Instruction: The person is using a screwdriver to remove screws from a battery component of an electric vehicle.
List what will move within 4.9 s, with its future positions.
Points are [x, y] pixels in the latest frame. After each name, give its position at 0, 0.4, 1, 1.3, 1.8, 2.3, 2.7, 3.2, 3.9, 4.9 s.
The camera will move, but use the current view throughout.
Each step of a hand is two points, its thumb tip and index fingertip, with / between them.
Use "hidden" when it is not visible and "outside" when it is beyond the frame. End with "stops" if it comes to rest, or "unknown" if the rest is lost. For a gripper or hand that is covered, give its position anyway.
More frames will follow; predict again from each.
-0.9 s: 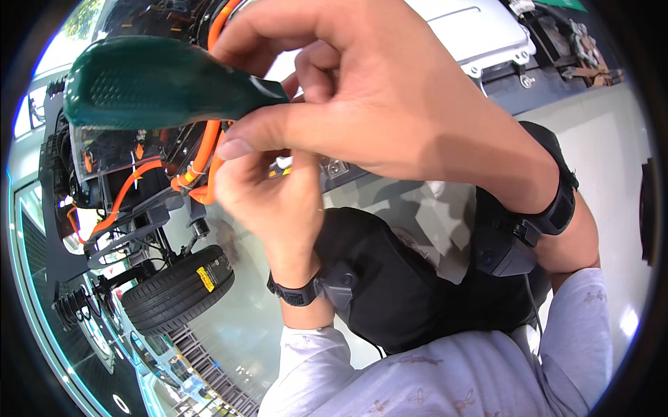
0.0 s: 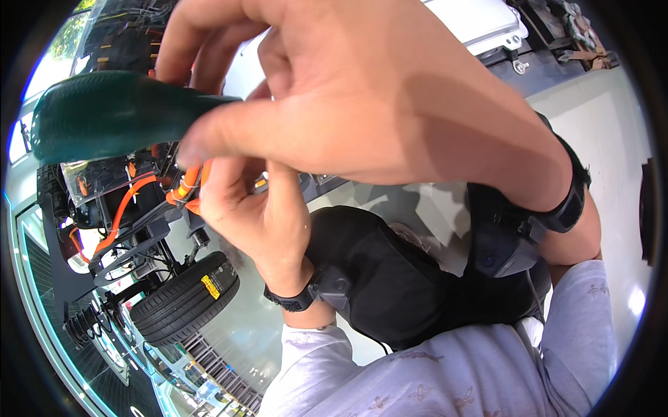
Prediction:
green-handled screwdriver: [134, 113] [134, 129] [132, 134] [135, 134] [136, 115] [138, 168] [137, 164] [137, 130] [133, 131] [142, 156]
left hand: [275, 130]/[269, 127] [282, 132]/[267, 129] [283, 134]/[260, 121] [285, 131]/[272, 122] [294, 147]/[287, 155] [285, 135]/[278, 145] [287, 136]/[272, 133] [290, 138]/[279, 141] [292, 144]/[256, 128] [290, 137]/[260, 136]
right hand: [218, 122]/[193, 75] [200, 123]/[180, 73] [233, 110]/[206, 54] [255, 91]/[225, 38] [209, 136]/[181, 72] [268, 96]/[233, 31] [228, 119]/[199, 54] [225, 118]/[194, 51] [204, 148]/[173, 72] [165, 184]/[130, 108]

